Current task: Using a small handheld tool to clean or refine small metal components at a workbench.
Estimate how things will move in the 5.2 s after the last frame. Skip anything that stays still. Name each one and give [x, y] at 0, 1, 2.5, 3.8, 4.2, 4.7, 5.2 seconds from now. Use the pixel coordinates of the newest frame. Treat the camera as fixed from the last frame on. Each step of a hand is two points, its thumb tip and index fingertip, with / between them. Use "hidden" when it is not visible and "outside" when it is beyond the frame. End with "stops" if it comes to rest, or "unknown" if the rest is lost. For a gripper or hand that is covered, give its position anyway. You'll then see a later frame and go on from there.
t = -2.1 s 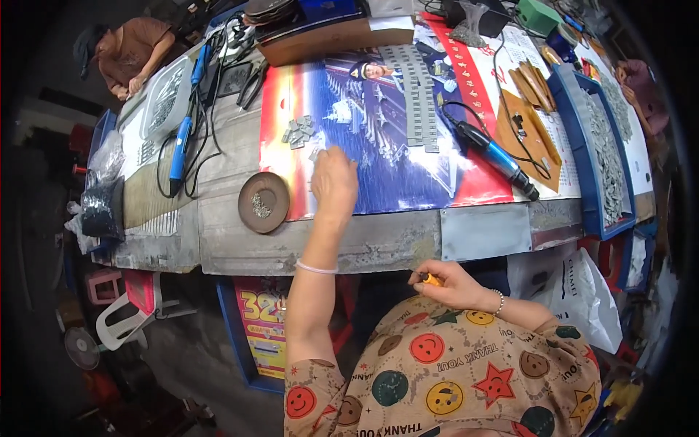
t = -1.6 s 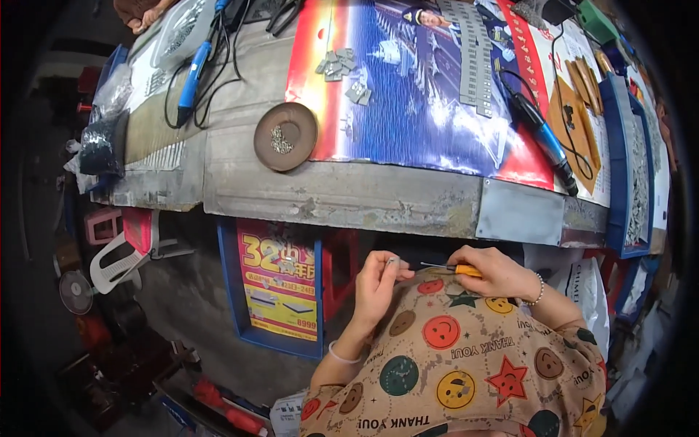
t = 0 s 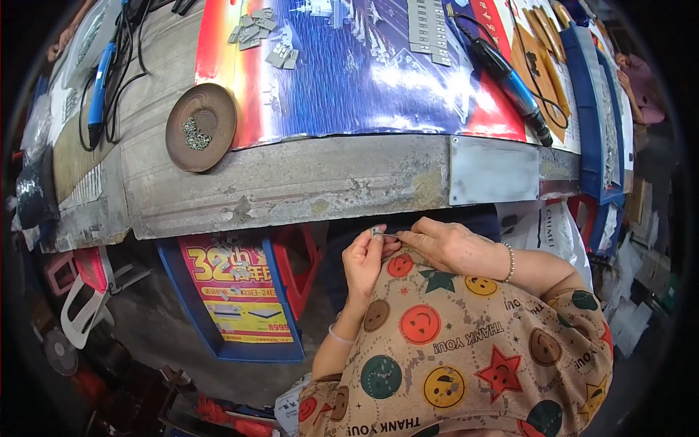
small screwdriver with yellow-orange handle: [406, 235] hidden [397, 249] [385, 243] [401, 248] [424, 228] [427, 231]
small grey metal plate: [376, 231] [374, 231] [378, 265] [240, 280] hidden hidden hidden
left hand: [379, 235]/[385, 226] [375, 233]/[380, 231] [379, 270]/[360, 234] [249, 287]/[228, 279] [288, 153]/[283, 136] [297, 72]/[280, 76] [298, 78]/[289, 75]
right hand: [420, 253]/[404, 235] [402, 249]/[387, 233] [388, 264]/[392, 260] [375, 258]/[374, 250] [393, 261]/[388, 251] [415, 244]/[411, 231] [418, 244]/[415, 233]

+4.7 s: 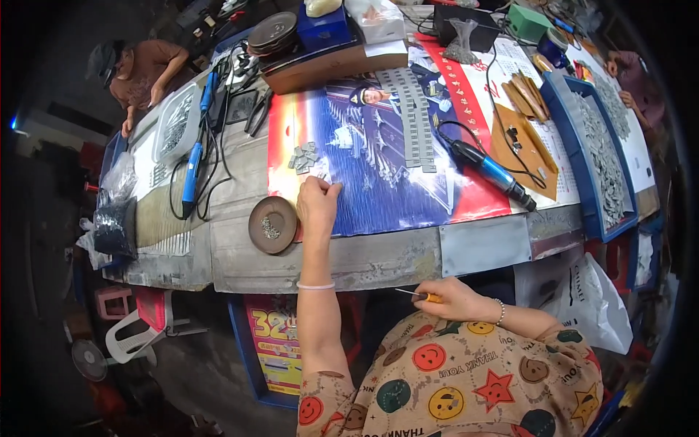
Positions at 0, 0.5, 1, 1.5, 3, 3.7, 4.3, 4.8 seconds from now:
small screwdriver with yellow-orange handle: [427, 296] [428, 298] [426, 304] [425, 306] stops
small grey metal plate: hidden [333, 188] [381, 303] [405, 299] stops
left hand: [336, 188]/[324, 191] [332, 197]/[327, 195] [382, 304]/[386, 302] [404, 303]/[409, 296] [402, 307]/[404, 300] stops
right hand: [420, 308]/[418, 299] [421, 307]/[420, 300] [424, 313]/[417, 299] [431, 314]/[419, 301] [433, 319]/[417, 304] stops

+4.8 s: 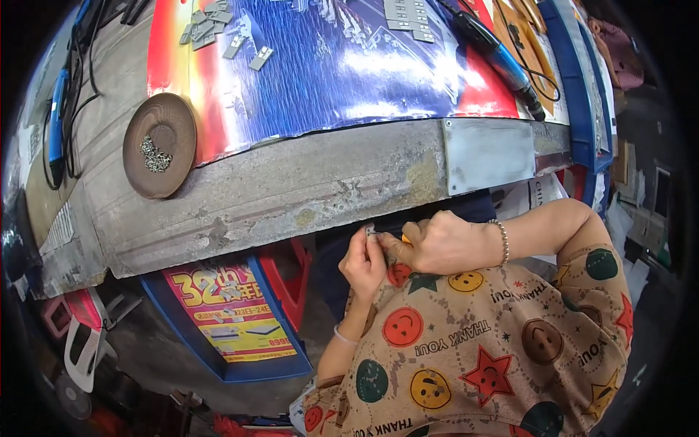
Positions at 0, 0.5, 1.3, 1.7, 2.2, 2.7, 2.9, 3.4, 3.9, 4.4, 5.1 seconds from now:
small screwdriver with yellow-orange handle: [405, 238] [407, 238] [409, 237] [404, 242] [402, 239] [405, 241] [406, 242] [409, 245] [415, 262] [422, 247] [422, 242]
small grey metal plate: [370, 229] [368, 230] [370, 230] [372, 228] [369, 228] [365, 228] [368, 226] [378, 264] [398, 273] [404, 274] [401, 267]
left hand: [371, 236]/[368, 227] [369, 236]/[365, 225] [372, 236]/[373, 225] [373, 235]/[370, 223] [372, 235]/[367, 223] [369, 235]/[365, 223] [369, 233]/[365, 221] [381, 270]/[365, 241] [396, 280]/[370, 243] [398, 275]/[374, 236] [399, 272]/[377, 233]
right hand: [416, 252]/[394, 231] [394, 245]/[382, 235] [424, 258]/[399, 240] [416, 260]/[392, 236] [410, 254]/[393, 235] [403, 247]/[385, 232] [399, 246]/[386, 231] [405, 261]/[394, 249] [407, 280]/[402, 276] [416, 269]/[415, 268] [411, 264]/[414, 266]

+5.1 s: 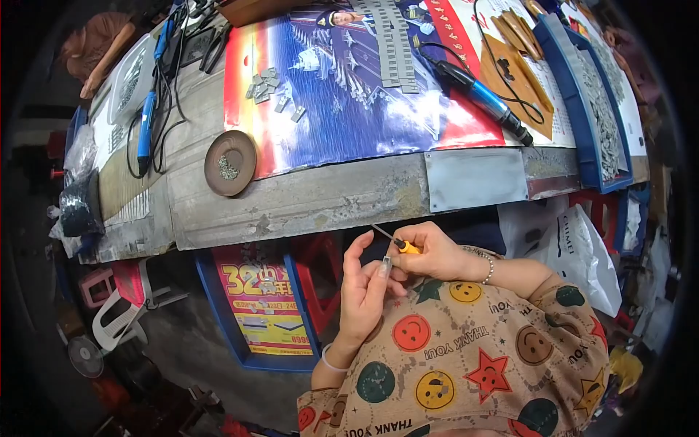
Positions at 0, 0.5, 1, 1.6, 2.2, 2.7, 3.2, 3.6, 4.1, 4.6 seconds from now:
small screwdriver with yellow-orange handle: [404, 246] [401, 244] [397, 241] [400, 244] [402, 223] [404, 204] [399, 201] [399, 197] [406, 197] [407, 197]
small grey metal plate: [387, 264] [383, 265] [377, 259] [378, 267] [382, 250] [382, 222] [383, 221] [380, 221] [386, 215] [391, 213]
left hand: [383, 266]/[372, 237] [379, 267]/[366, 235] [373, 269]/[370, 258] [378, 282]/[377, 278] [377, 264]/[377, 261] [372, 234]/[366, 224] [374, 223]/[358, 192] [370, 224]/[354, 193] [383, 216]/[368, 189] [383, 215]/[370, 187]
right hand: [394, 262]/[397, 264] [392, 260]/[393, 263] [383, 256]/[383, 257] [386, 266]/[379, 257] [390, 241]/[379, 238] [389, 222]/[387, 221] [386, 213]/[386, 217] [383, 211]/[375, 211] [398, 213]/[388, 191] [399, 211]/[392, 190]

